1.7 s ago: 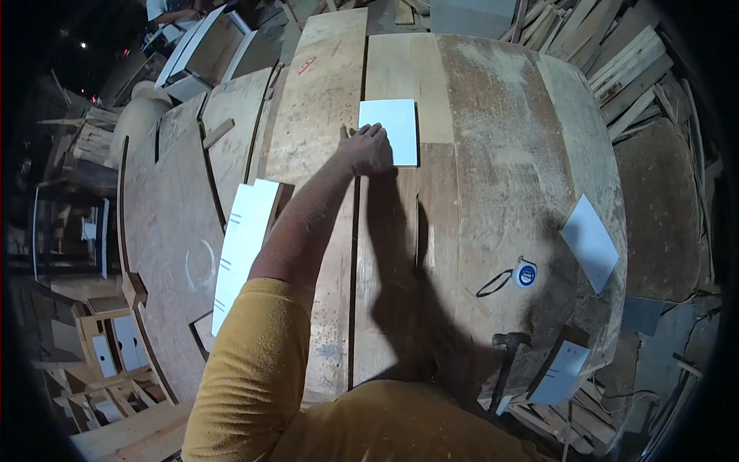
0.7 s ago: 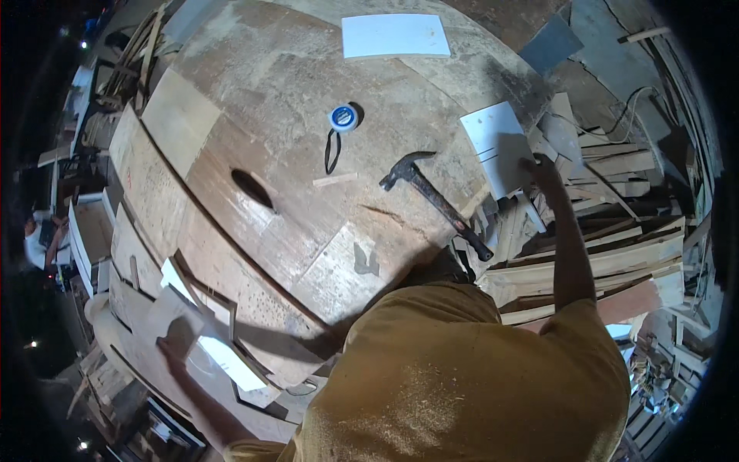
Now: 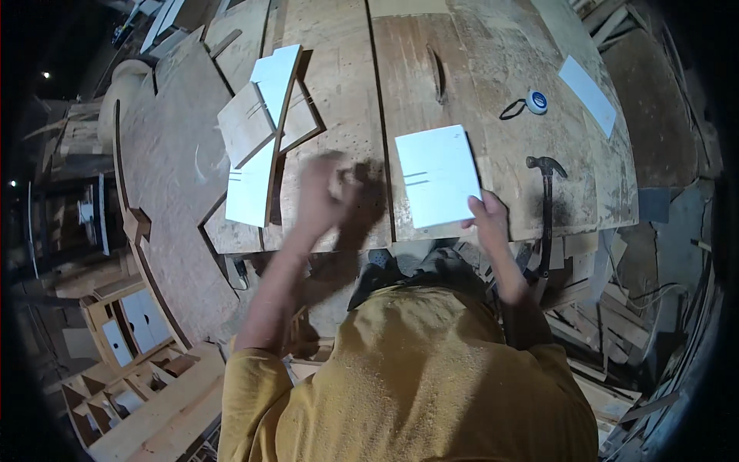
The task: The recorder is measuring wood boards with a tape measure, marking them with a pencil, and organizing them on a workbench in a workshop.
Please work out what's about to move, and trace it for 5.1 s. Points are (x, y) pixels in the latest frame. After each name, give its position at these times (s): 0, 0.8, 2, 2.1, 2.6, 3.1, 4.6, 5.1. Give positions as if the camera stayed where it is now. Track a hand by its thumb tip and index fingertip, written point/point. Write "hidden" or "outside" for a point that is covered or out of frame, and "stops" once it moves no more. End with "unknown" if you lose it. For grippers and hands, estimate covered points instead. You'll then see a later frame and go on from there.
small white-faced plywood board: (439, 176) (416, 139) (413, 103) (412, 100) (410, 80) (408, 68) (363, 17) (204, 90)
left hand: (350, 186)/(341, 154) (415, 178)/(415, 146) (414, 138)/(411, 105) (413, 134)/(410, 101) (409, 113)/(407, 80) (410, 100)/(406, 69) (384, 6)/(373, 0) (173, 102)/(185, 102)
right hand: (472, 199)/(467, 195) (446, 188)/(456, 153) (467, 184)/(470, 162) (468, 184)/(471, 163) (470, 185)/(473, 166) (472, 186)/(474, 168) (463, 183)/(465, 169) (584, 247)/(588, 240)

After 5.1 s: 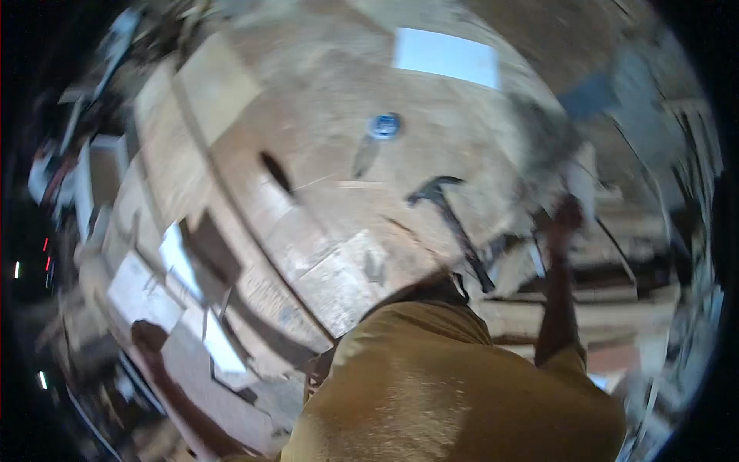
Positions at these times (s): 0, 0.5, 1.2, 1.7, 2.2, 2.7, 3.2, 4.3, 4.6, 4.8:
small white-faced plywood board: (179, 305) (179, 305) (179, 305) (179, 305) (179, 305) (199, 316) hidden hidden hidden hidden
small white-faced plywood board: (144, 295) (210, 322) (240, 362) (194, 309) (201, 307) (237, 335) (261, 402) (203, 383) (334, 306) (563, 331)
long white board with slots: (202, 306) (202, 306) (202, 306) (202, 306) (202, 306) (252, 346) (276, 388) (245, 367) (397, 306) (543, 335)
small bare plywood board: (212, 281) (212, 281) (212, 281) (212, 281) (223, 286) (257, 320) (258, 371) (209, 335) (429, 260) (598, 315)
claw hammer: (454, 226) (454, 226) (454, 226) (454, 226) (454, 226) (454, 226) (454, 226) (484, 255) (483, 412) (446, 438)
blue and white tape measure: (385, 126) (385, 126) (385, 126) (385, 126) (385, 126) (385, 126) (385, 126) (478, 258) (500, 399) (462, 435)
left hand: (132, 317)/(139, 310) (197, 351)/(201, 345) (224, 380)/(230, 366) (186, 319)/(196, 317) (203, 312)/(194, 304) (232, 345)/(237, 329) (263, 414)/(260, 387) (207, 352)/(212, 311) (377, 264)/(436, 226) (549, 321)/(572, 309)
right hand: (531, 216)/(533, 204) (509, 180)/(507, 177) (459, 205)/(460, 201) (361, 317)/(362, 302) (205, 275)/(223, 269) (255, 327)/(255, 309) (361, 297)/(364, 265) (466, 279)/(472, 261) (495, 397)/(493, 392) (461, 432)/(459, 428)

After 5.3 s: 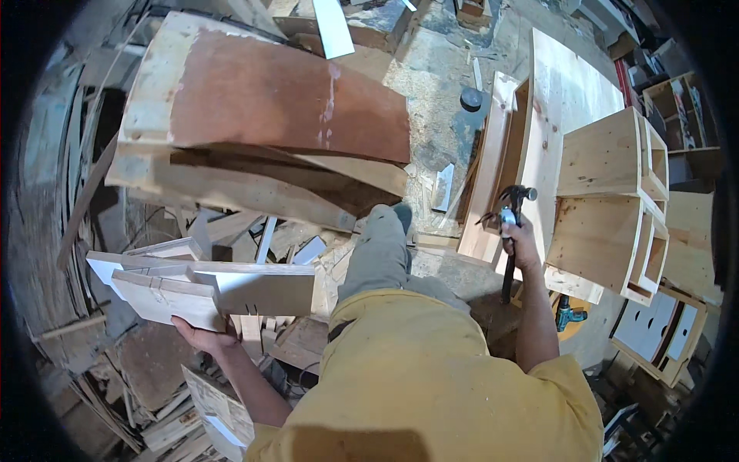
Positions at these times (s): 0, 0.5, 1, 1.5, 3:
small white-faced plywood board: (169, 300) (193, 118) (319, 0) outside outside
long white board with slots: (219, 283) (245, 121) (339, 23) outside outside
small bare plywood board: (167, 248) (210, 80) (328, 1) hidden hidden
claw hammer: (512, 240) (537, 155) (529, 53) outside outside
blue and white tape measure: (507, 219) (534, 140) (525, 53) outside hidden
left hand: (170, 319)/(180, 293) (182, 136)/(199, 123) outside/(312, 9) outside outside
right hand: (505, 226)/(502, 222) (532, 143)/(527, 144) (523, 56)/(519, 64) outside/(523, 1) outside

